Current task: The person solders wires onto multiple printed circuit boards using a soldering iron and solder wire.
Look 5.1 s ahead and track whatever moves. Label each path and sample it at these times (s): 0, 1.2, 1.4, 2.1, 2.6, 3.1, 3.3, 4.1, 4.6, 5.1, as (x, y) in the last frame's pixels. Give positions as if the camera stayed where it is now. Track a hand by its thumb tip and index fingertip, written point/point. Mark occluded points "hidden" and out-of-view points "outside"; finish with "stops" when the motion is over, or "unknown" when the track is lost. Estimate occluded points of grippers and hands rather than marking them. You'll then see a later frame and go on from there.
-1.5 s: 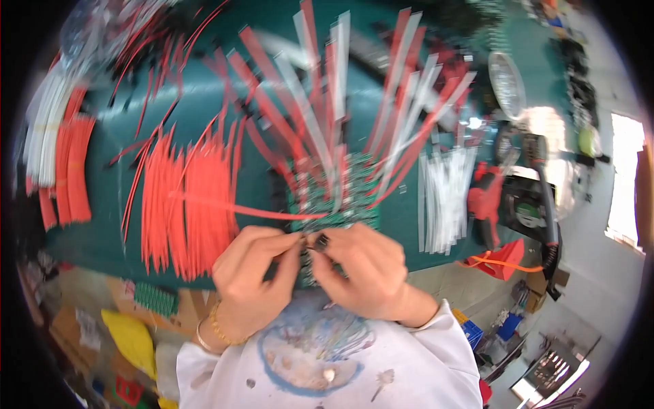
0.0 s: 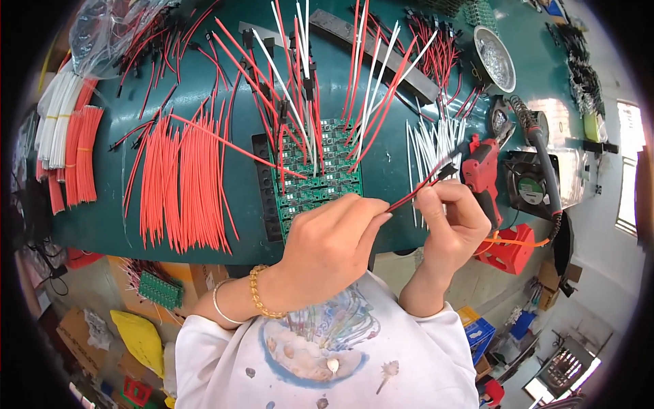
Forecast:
red-black connector lead: (419, 188) (360, 238) (359, 231) (342, 207) (308, 147) (308, 147) (308, 147) (308, 147) hidden hidden
red-black connector lead: hidden (390, 168) (390, 168) (390, 168) (402, 170) (416, 217) (387, 227) (318, 249) (272, 202) (273, 168)
left hand: (381, 223)/(380, 206) (310, 236)/(321, 214) (311, 228)/(322, 207) (317, 211)/(318, 199) (334, 221)/(323, 224) (385, 247)/(382, 233) (346, 250)/(347, 243) (283, 244)/(287, 230) (278, 220)/(271, 218) (295, 204)/(274, 170)
right hand: (422, 188)/(429, 195) (358, 230)/(348, 216) (357, 219)/(352, 208) (358, 204)/(357, 193) (414, 164)/(418, 168) (413, 215)/(416, 216) (356, 242)/(368, 237) (327, 234)/(319, 221) (353, 191)/(350, 187) (419, 109)/(425, 109)

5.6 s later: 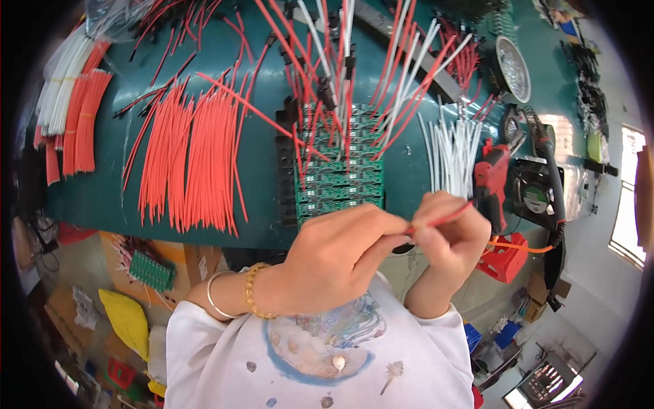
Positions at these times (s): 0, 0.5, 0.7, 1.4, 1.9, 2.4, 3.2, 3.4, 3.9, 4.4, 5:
red-black connector lead: (441, 219) (404, 233) (390, 249) (371, 220) (365, 208) (350, 153) (360, 145) stops
red-black connector lead: hidden hidden hidden hidden hidden (450, 54) (445, 241) (407, 249) (382, 265) (376, 243) (352, 171)
left hand: (391, 238)/(395, 221) (359, 258)/(361, 244) (350, 257)/(355, 244) (322, 220)/(339, 206) (330, 213)/(339, 203) (334, 194)/(329, 195) (408, 239)/(420, 222) (382, 259)/(390, 251) (326, 255)/(346, 233) (324, 239)/(340, 222) (332, 206)/(327, 211)
right hand: (415, 226)/(421, 217) (367, 250)/(380, 235) (364, 257)/(376, 244) (359, 216)/(370, 201) (359, 205)/(374, 196) (453, 64)/(460, 71) (477, 217)/(461, 189) (386, 252)/(390, 234) (364, 248)/(368, 236) (368, 233)/(369, 220) (435, 148)/(437, 135)

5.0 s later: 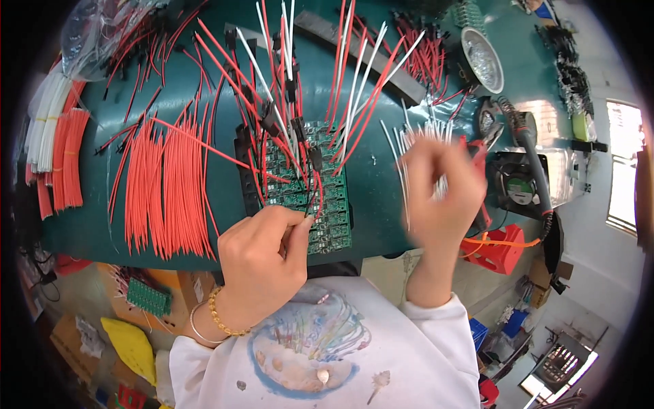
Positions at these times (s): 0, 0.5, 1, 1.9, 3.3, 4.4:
red-black connector lead: (318, 187) (338, 179) stops
red-black connector lead: hidden (460, 96) (310, 301) (299, 276) (273, 194) (273, 194)
red-black connector lead: hidden hidden hidden hidden (306, 308) (291, 284)
left hand: (302, 223)/(297, 229) (314, 235)/(307, 231) (280, 286)/(286, 276) (270, 270)/(271, 260) (309, 282)/(310, 271) (274, 271)/(270, 264)
right hand: (404, 154)/(404, 141) (461, 108)/(455, 110) (314, 261)/(309, 262) (301, 247)/(295, 238) (340, 278)/(332, 276) (301, 255)/(292, 246)

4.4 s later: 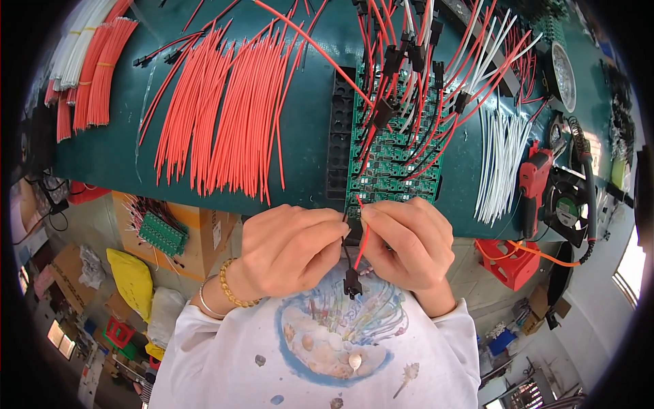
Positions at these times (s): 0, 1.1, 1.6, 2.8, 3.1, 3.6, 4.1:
red-black connector lead: (359, 251) (341, 138) stops
red-black connector lead: hidden (468, 256) (424, 268) (401, 164) stops
red-black connector lead: hidden hidden hidden hidden (526, 92) (536, 171) (393, 289)
left hand: (333, 231)/(339, 223) (396, 247)/(399, 235) (371, 240)/(386, 225) (378, 201)/(378, 200) (383, 209)/(380, 208) (406, 242)/(413, 234) (357, 278)/(361, 270)
right hand: (367, 219)/(370, 206) (431, 248)/(445, 244) (402, 241)/(409, 231) (526, 84)/(526, 88) (528, 92)/(528, 94) (525, 181)/(523, 182) (370, 274)/(380, 273)

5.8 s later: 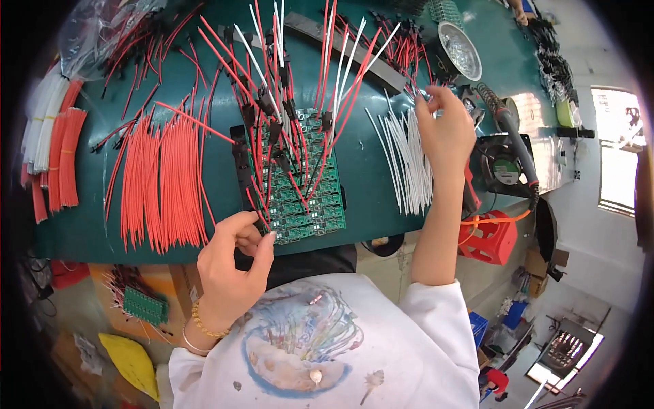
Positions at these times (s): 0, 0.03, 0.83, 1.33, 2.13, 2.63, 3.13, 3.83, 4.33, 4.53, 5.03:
red-black connector lead: (419, 90) (419, 90) (361, 249) (328, 302) (330, 266) (325, 244) (299, 199) stops
small bunch of red wires: hidden hidden hidden hidden hidden hidden hidden (162, 163) (91, 145) (59, 213) (62, 242)
small bunch of white wires: hidden hidden hidden hidden hidden hidden hidden (422, 139) (472, 129) (500, 179) (427, 172)
left hand: (269, 236)/(255, 221) (269, 235)/(254, 219) (369, 278)/(371, 264) (308, 291)/(312, 278) (305, 263)/(309, 250) (312, 250)/(310, 241) (170, 214)/(156, 208) (153, 195)/(148, 198) (107, 195)/(105, 194) (77, 208)/(76, 206) (85, 228)/(84, 223)
right hand: (422, 103)/(427, 101) (421, 96)/(425, 95) (391, 273)/(388, 273) (330, 273)/(328, 272) (324, 239)/(322, 228) (325, 235)/(322, 223) (411, 172)/(430, 163) (433, 158)/(441, 162) (468, 149)/(464, 150) (493, 171)/(487, 161) (406, 173)/(409, 170)

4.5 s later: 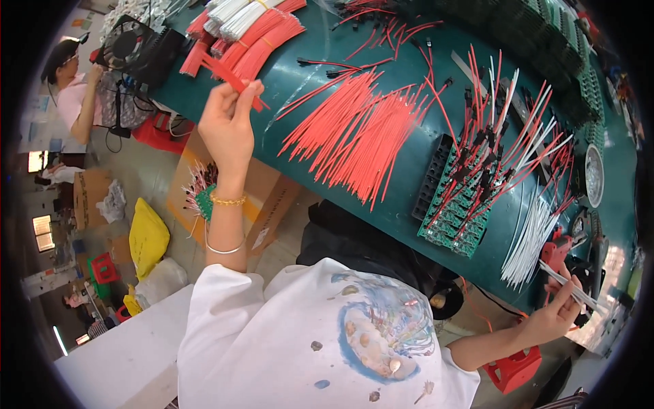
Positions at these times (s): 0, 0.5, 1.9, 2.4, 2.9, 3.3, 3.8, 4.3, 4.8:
small bunch of red wires: (230, 79) (218, 100) (475, 184) (477, 172) (483, 184) (493, 159) (477, 148) (448, 152) (481, 189)
small bunch of white wires: (572, 289) (532, 253) (515, 230) (515, 231) (510, 230) (509, 227) (517, 229) (517, 186) (521, 226)
left hand: (253, 90)/(251, 87) (251, 109)/(251, 104) (446, 188)/(454, 179) (448, 189)/(452, 181) (447, 189)/(454, 180) (453, 186)/(458, 175) (455, 191)/(453, 181) (443, 203)/(442, 193) (448, 201)/(452, 191)
right hand: (572, 279)/(571, 270) (519, 245)/(521, 245) (474, 203)/(490, 193) (472, 204)/(490, 194) (474, 205)/(488, 194) (474, 204)/(488, 193) (481, 198)/(489, 193) (481, 198)/(489, 188) (469, 206)/(483, 209)

